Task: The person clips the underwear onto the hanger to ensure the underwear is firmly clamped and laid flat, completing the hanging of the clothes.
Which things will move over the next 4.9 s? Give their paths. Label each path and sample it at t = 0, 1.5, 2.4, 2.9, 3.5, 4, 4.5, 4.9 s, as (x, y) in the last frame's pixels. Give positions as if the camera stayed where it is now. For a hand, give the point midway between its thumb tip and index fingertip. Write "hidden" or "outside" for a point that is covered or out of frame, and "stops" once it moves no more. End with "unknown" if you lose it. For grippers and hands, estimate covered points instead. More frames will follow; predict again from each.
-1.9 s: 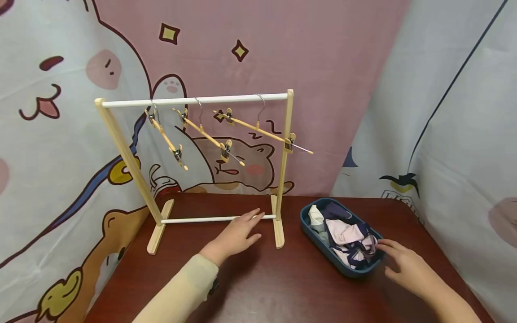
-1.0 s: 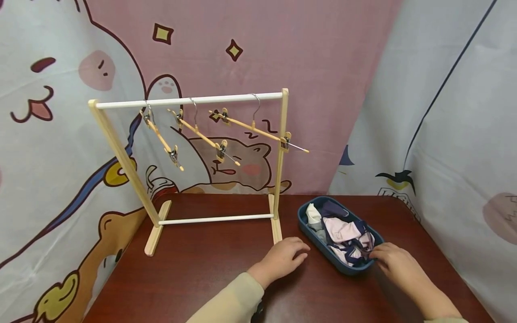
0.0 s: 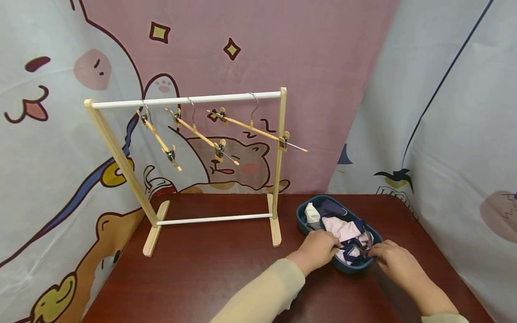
pink underwear with navy trim: (347, 236) (322, 213) (290, 215) (250, 234) (248, 254) stops
left hand: (346, 249) (307, 198) (287, 184) (264, 192) (233, 226) (225, 246) (225, 250) (227, 241)
right hand: (380, 258) (379, 258) (379, 259) (379, 259) (378, 259) (366, 250) (296, 265) (273, 259)

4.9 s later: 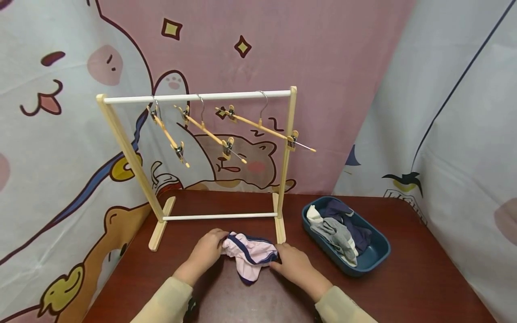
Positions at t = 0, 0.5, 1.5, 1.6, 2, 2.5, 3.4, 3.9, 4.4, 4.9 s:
pink underwear with navy trim: (251, 255) (256, 257) (266, 251) (267, 248) (264, 247) (263, 256) (261, 259) (252, 263) (261, 268) (262, 253)
left hand: (232, 239) (247, 249) (225, 224) (225, 220) (221, 215) (255, 251) (262, 260) (262, 242) (247, 227) (223, 222)
right hand: (278, 259) (282, 255) (312, 242) (314, 238) (310, 237) (289, 248) (284, 253) (270, 243) (280, 244) (316, 235)

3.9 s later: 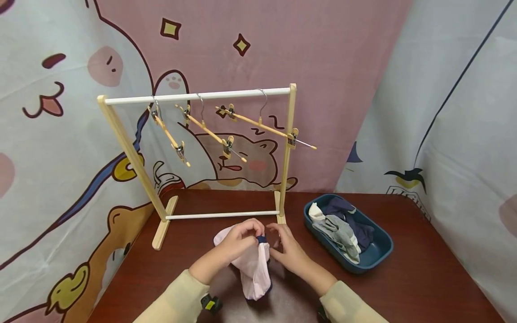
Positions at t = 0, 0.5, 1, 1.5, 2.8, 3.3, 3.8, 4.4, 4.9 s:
pink underwear with navy trim: (254, 261) (262, 266) (263, 251) (267, 251) (275, 251) (268, 272) stops
left hand: (263, 240) (248, 225) (225, 221) (227, 229) (224, 215) (240, 234) (255, 259) (230, 231) (144, 177)
right hand: (272, 241) (281, 242) (318, 233) (326, 227) (331, 216) (308, 242) (297, 262) (294, 248) (247, 199)

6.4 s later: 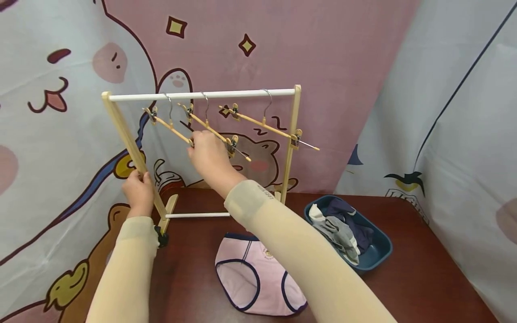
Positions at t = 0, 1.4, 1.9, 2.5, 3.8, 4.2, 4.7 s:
wooden clip hanger: (173, 130) (193, 161) (215, 189) (239, 216) (262, 230) (264, 230) (267, 230)
right hand: (194, 144) (222, 176) (245, 201) (271, 224) (294, 231) (295, 231) (297, 228)

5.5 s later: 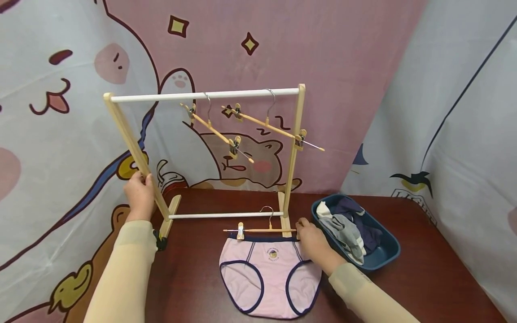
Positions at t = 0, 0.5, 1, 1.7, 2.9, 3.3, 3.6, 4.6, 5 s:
left hand: (153, 174) (153, 174) (148, 177) (235, 241) (239, 235) (241, 235) stops
right hand: (305, 231) (301, 232) (293, 228) (250, 227) (248, 221) stops

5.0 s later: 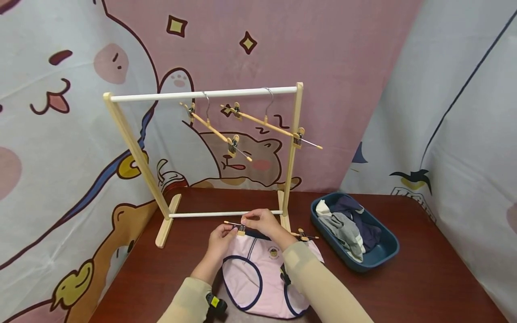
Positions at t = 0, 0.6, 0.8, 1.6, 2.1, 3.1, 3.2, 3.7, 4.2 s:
pink underwear with navy trim: (270, 273) (271, 273) (271, 274) (274, 276) (277, 276) stops
left hand: (241, 230) (239, 232) (236, 234) (297, 231) (303, 236) (304, 224) stops
right hand: (248, 220) (277, 229) (295, 235) (318, 244) stops

